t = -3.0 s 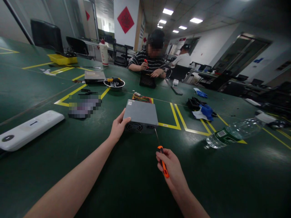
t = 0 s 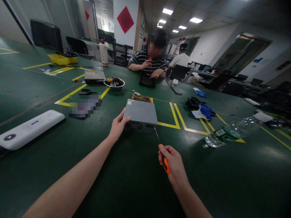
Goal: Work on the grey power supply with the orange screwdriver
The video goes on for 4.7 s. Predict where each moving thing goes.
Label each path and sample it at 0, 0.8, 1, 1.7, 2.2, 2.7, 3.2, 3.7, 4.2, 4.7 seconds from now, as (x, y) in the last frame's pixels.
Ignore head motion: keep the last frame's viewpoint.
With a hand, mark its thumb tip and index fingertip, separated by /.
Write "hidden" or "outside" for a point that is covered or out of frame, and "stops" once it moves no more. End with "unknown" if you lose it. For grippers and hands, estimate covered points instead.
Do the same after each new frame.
orange and black screwdriver: (162, 150) (164, 144) (164, 145) (163, 146) (160, 145) (163, 149) (162, 143) (159, 151) (157, 151) (159, 149)
right hand: (160, 145)/(160, 152) (163, 146)/(162, 150) (163, 149)/(161, 145) (162, 145)/(163, 151) (159, 149)/(158, 150) (161, 144)/(161, 150) (163, 146)/(162, 148) (160, 149)/(158, 143) (157, 148)/(155, 147) (156, 147)/(159, 146)

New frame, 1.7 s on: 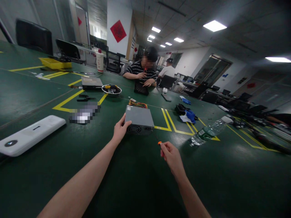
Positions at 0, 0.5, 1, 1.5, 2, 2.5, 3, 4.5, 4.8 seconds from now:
orange and black screwdriver: (161, 144) (158, 144) (161, 147) (160, 142) (157, 148) (156, 149) (157, 147) stops
right hand: (160, 143)/(161, 149) (158, 146)/(157, 148) (160, 142)/(159, 148) (160, 144)/(160, 146) (158, 147)/(156, 142) (156, 147)/(154, 146) (156, 145)/(157, 145) (158, 147)/(158, 143) (159, 148)/(157, 141)

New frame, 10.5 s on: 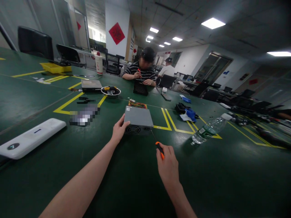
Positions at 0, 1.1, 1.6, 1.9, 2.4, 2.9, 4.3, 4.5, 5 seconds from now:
orange and black screwdriver: (159, 147) (161, 148) (161, 146) (154, 151) (153, 145) stops
right hand: (159, 150)/(157, 146) (164, 146)/(160, 146) (163, 147)/(160, 147) (155, 156)/(155, 149) (154, 150)/(152, 145) (154, 154)/(152, 146) (151, 154)/(151, 150) (150, 154)/(152, 151) (152, 155)/(152, 146)

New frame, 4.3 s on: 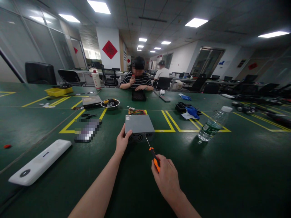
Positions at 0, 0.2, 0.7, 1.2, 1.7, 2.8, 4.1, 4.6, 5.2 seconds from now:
orange and black screwdriver: (153, 153) (153, 153) (153, 152) (152, 153) (153, 153) (166, 152) (164, 151) stops
right hand: (155, 161)/(154, 157) (153, 161)/(156, 158) (156, 163)/(154, 153) (152, 163)/(152, 156) (154, 162)/(155, 154) (169, 158)/(167, 154) (166, 156)/(168, 152) (167, 158)/(168, 153) (163, 160)/(168, 150)

